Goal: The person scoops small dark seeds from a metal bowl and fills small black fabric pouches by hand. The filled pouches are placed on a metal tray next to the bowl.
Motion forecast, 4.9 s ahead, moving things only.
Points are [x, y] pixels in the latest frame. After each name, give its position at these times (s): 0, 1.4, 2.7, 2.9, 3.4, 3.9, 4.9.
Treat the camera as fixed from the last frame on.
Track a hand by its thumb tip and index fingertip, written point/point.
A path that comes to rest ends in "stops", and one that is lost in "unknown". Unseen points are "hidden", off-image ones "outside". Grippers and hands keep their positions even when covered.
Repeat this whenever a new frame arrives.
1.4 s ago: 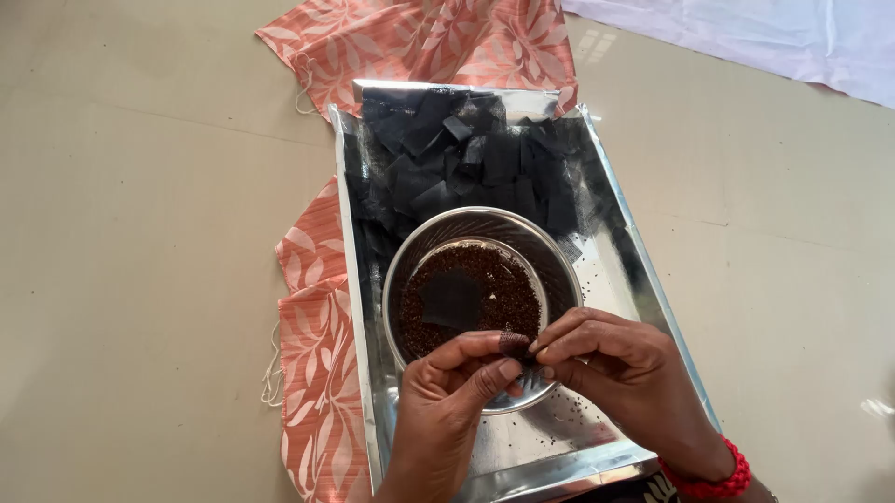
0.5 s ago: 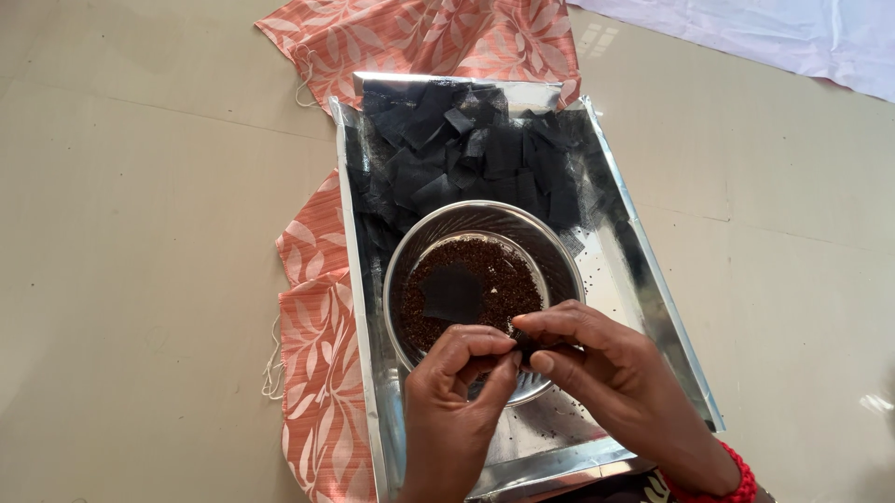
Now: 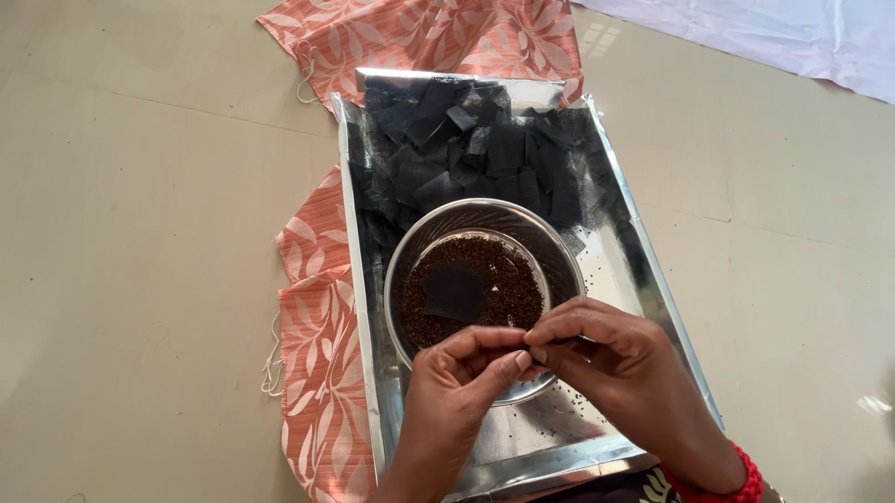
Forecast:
small black fabric pouch: [530, 351] [533, 365] [534, 359] [528, 365] [538, 367] [525, 365] [582, 371]
left hand: [520, 356]/[530, 339] [523, 367]/[514, 357] [522, 368]/[505, 347] [514, 363]/[499, 340] [536, 378]/[525, 361] [517, 370]/[505, 348] [533, 365]/[530, 349]
right hand: [542, 356]/[530, 343] [552, 381]/[538, 357] [549, 347]/[532, 376] [545, 386]/[517, 331] [558, 360]/[556, 382] [550, 399]/[528, 350] [585, 375]/[601, 395]

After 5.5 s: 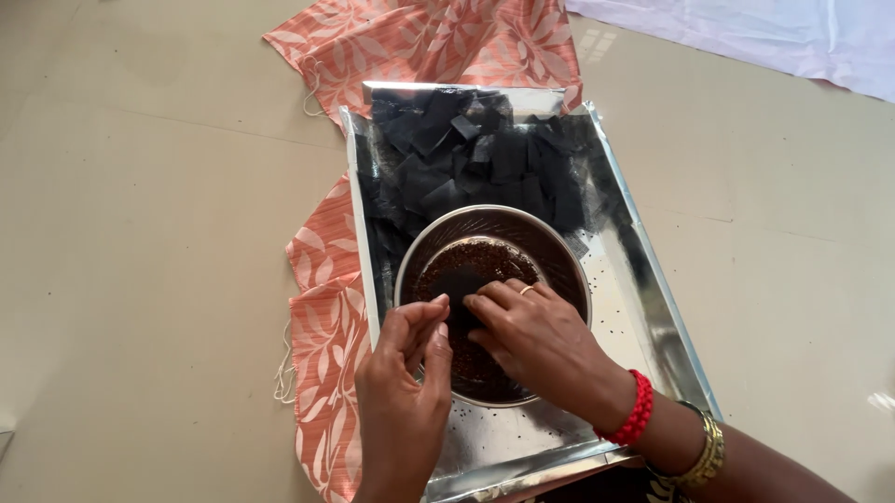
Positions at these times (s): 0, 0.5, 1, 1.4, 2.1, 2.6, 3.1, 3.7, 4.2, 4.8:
small black fabric pouch: [459, 291] [467, 290] [491, 295] [490, 312] [497, 321] [526, 337] [519, 339] stops
left hand: [442, 331]/[440, 311] [447, 329]/[444, 310] [480, 311]/[474, 286] [472, 312]/[485, 303] [471, 308]/[489, 297] [516, 326]/[534, 316] [512, 327]/[529, 316] [498, 324]/[516, 311] stops
right hand: [477, 339]/[469, 301] [480, 325]/[480, 310] [518, 306]/[510, 295] [524, 348]/[506, 330] [532, 351]/[519, 343] [558, 334]/[535, 315] [557, 337]/[532, 315] [581, 319]/[562, 300] [533, 362]/[524, 328] [536, 360]/[523, 325]

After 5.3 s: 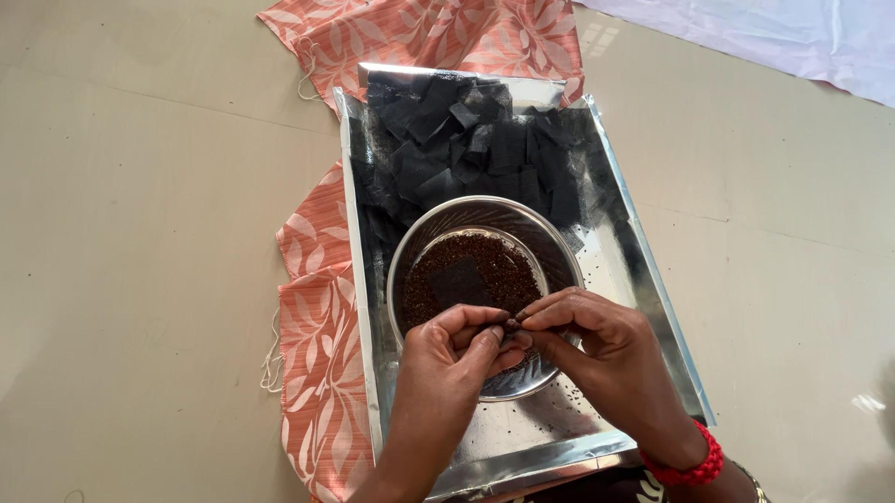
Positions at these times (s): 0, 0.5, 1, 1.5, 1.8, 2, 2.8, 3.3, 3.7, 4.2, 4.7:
small black fabric pouch: [512, 330] [523, 331] [531, 332] [539, 338] [540, 342] [536, 344] [533, 337] [519, 340] [525, 347] [531, 356] [508, 349]
left hand: [497, 327]/[512, 317] [511, 350]/[517, 328] [522, 343]/[518, 329] [520, 346]/[520, 331] [527, 348]/[527, 322] [518, 347]/[527, 332] [527, 350]/[523, 338] [510, 351]/[514, 342] [515, 356]/[508, 349] [523, 369]/[512, 361] [507, 346]/[495, 335]
right hand: [533, 340]/[527, 327] [542, 336]/[539, 312] [533, 342]/[523, 323] [548, 346]/[536, 330] [542, 352]/[536, 341] [542, 352]/[532, 343] [545, 333]/[531, 329] [551, 361]/[523, 328] [533, 343]/[528, 343] [537, 367]/[551, 381] [535, 373]/[512, 323]

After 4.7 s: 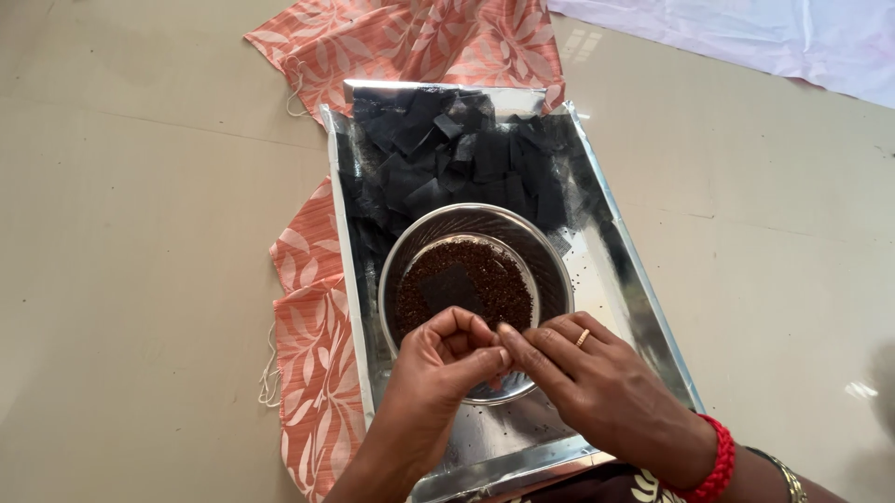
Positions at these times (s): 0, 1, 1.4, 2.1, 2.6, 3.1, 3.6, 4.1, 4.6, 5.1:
small black fabric pouch: [505, 352] [503, 368] [496, 403] [493, 398] [563, 418] hidden hidden hidden hidden [588, 400]
small black fabric pouch: [450, 289] [450, 289] [450, 289] [450, 289] [450, 289] [450, 289] [461, 299] [457, 307] [455, 305] [493, 330]
left hand: [503, 349]/[491, 338] [501, 372]/[489, 359] [476, 400]/[466, 383] [478, 409]/[463, 376] [557, 438]/[552, 401] [476, 360]/[477, 346] [463, 348]/[460, 324] [459, 324]/[472, 320] [454, 317]/[460, 310] [474, 318]/[489, 305]
right hand: [532, 376]/[508, 326] [528, 389]/[524, 343] [526, 407]/[533, 384] [540, 415]/[538, 366] [584, 433]/[595, 443] [520, 333]/[507, 302] [506, 322]/[472, 286] [510, 369]/[482, 327] [503, 330]/[483, 300] [539, 313]/[527, 303]

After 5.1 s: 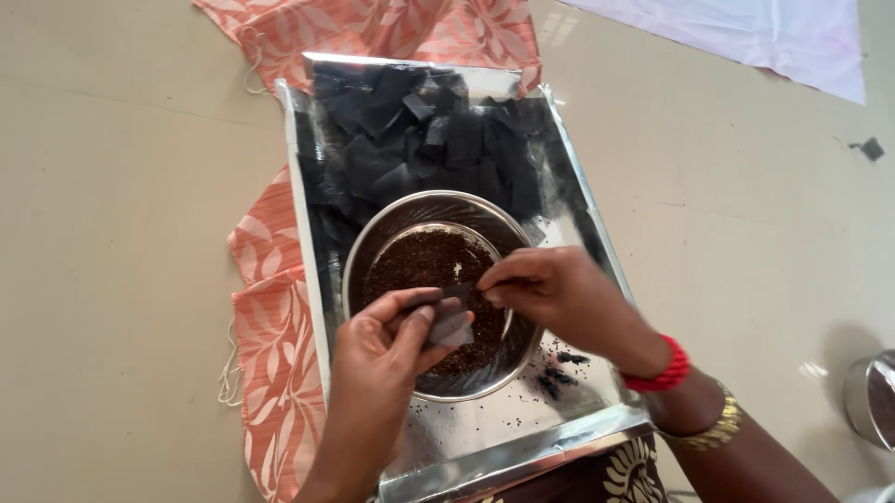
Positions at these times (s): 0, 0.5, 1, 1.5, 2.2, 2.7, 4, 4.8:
small black fabric pouch: [449, 317] [472, 328] [473, 331] [477, 329] [473, 327] [464, 338] [473, 324] [490, 328]
left hand: [426, 305]/[444, 291] [459, 308]/[481, 300] [456, 317]/[484, 311] [453, 316]/[485, 310] [448, 316]/[474, 310] [449, 317]/[471, 317] [460, 340]/[464, 332] [465, 341]/[464, 325]
right hand: [494, 300]/[483, 290] [494, 326]/[470, 311] [494, 328]/[470, 313] [505, 323]/[486, 305] [494, 353]/[474, 311] [485, 361]/[466, 344] [495, 341]/[488, 327] [505, 342]/[489, 318]

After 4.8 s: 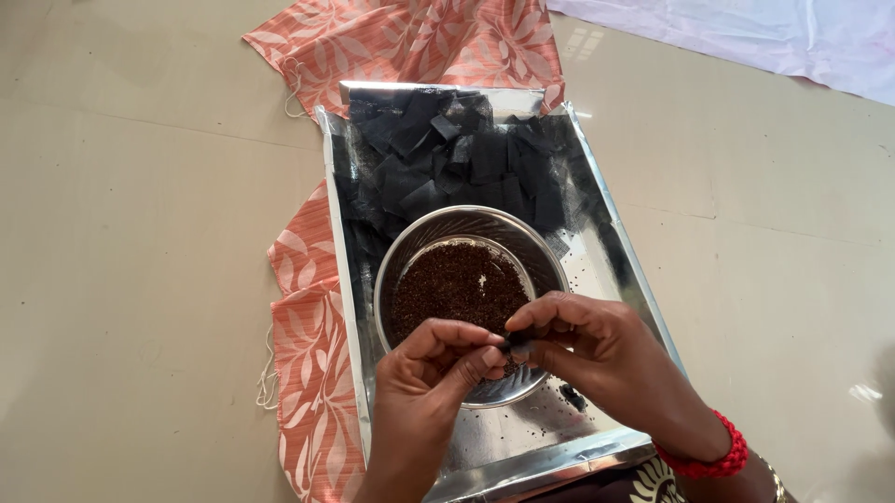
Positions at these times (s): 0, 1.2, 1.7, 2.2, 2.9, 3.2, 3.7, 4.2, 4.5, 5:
small black fabric pouch: [515, 341] [514, 349] [518, 342] [522, 358] [517, 363] [538, 367] [517, 366] [525, 367] [513, 364] [535, 374]
left hand: [489, 355]/[489, 339] [503, 351]/[512, 341] [514, 355]/[518, 346] [512, 365]/[517, 353] [510, 370]/[512, 366] [536, 386]/[534, 376] [509, 372]/[512, 366] [523, 378]/[518, 365] [508, 367]/[502, 359] [538, 388]/[526, 375]
right hand: [530, 355]/[513, 331] [521, 358]/[515, 351] [528, 350]/[510, 330] [526, 372]/[537, 371] [539, 377]/[528, 358] [539, 360]/[559, 398] [545, 400]/[521, 350] [538, 365]/[545, 403] [546, 403]/[513, 340] [554, 367]/[547, 394]

